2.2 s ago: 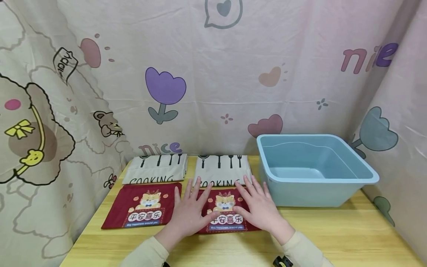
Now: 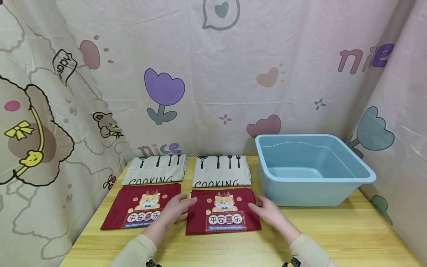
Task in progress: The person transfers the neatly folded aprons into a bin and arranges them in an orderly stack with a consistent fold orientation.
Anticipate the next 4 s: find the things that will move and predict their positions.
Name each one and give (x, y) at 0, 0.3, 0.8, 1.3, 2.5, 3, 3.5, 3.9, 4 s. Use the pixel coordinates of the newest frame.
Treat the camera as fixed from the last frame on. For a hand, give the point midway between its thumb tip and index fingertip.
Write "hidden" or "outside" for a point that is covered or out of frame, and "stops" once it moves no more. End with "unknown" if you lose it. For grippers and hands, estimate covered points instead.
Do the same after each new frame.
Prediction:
folded red apron with cartoon print: (223, 210) (223, 210) (223, 210) (223, 211) (209, 198) (209, 186) (223, 173) (237, 166) (243, 163)
left hand: (186, 199) (186, 200) (185, 203) (184, 205) (165, 188) (163, 178) (174, 164) (188, 156) (195, 153)
right hand: (249, 202) (249, 202) (249, 201) (249, 201) (237, 187) (240, 173) (255, 159) (270, 152) (276, 150)

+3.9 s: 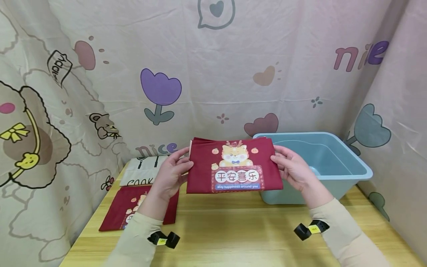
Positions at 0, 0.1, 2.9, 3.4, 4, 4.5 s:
folded red apron with cartoon print: (234, 165) (240, 162) (300, 171) stops
left hand: (186, 156) (192, 153) (266, 138) (271, 140) (274, 150) (268, 157)

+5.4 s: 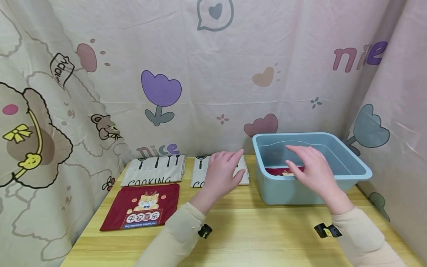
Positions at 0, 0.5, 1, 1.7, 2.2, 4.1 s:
left hand: (240, 161) (226, 162) (208, 161) (179, 163) (160, 167) unknown
right hand: (285, 157) (271, 158) (256, 161) (236, 169) (222, 176) (184, 201)

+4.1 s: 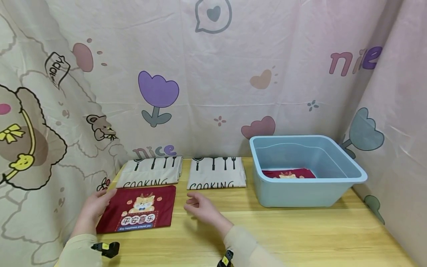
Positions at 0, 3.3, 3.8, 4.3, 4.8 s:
folded red apron with cartoon print: (139, 208) (145, 211) (146, 205) (150, 200) (157, 194)
right hand: (180, 203) (173, 205) (175, 202) (180, 197) (188, 191)

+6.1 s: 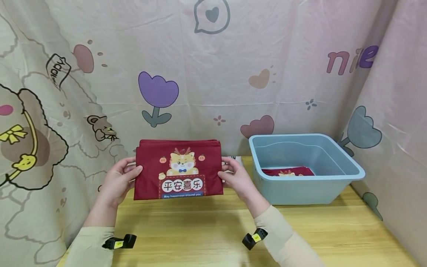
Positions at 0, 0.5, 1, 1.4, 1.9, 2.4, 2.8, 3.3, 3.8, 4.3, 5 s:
folded red apron with cartoon print: (179, 169) (193, 159) (212, 151) (228, 146) (250, 142) (269, 142) (282, 141) (295, 144) (299, 146) (300, 148) (285, 167)
left hand: (135, 164) (149, 154) (169, 145) (184, 140) (208, 136) (229, 137) (243, 138) (257, 141) (262, 142) (263, 142) (258, 144)
right hand: (214, 167) (230, 156) (250, 149) (266, 144) (289, 138) (307, 136) (318, 137) (328, 138) (331, 139) (333, 142) (316, 142)

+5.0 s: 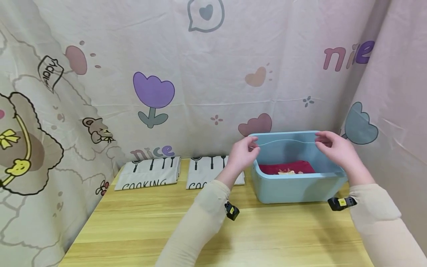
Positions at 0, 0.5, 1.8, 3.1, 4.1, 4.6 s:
left hand: (255, 143) (248, 149) (219, 161) (188, 160) stops
right hand: (314, 139) (304, 143) (267, 156) (225, 171) (229, 162) (232, 163)

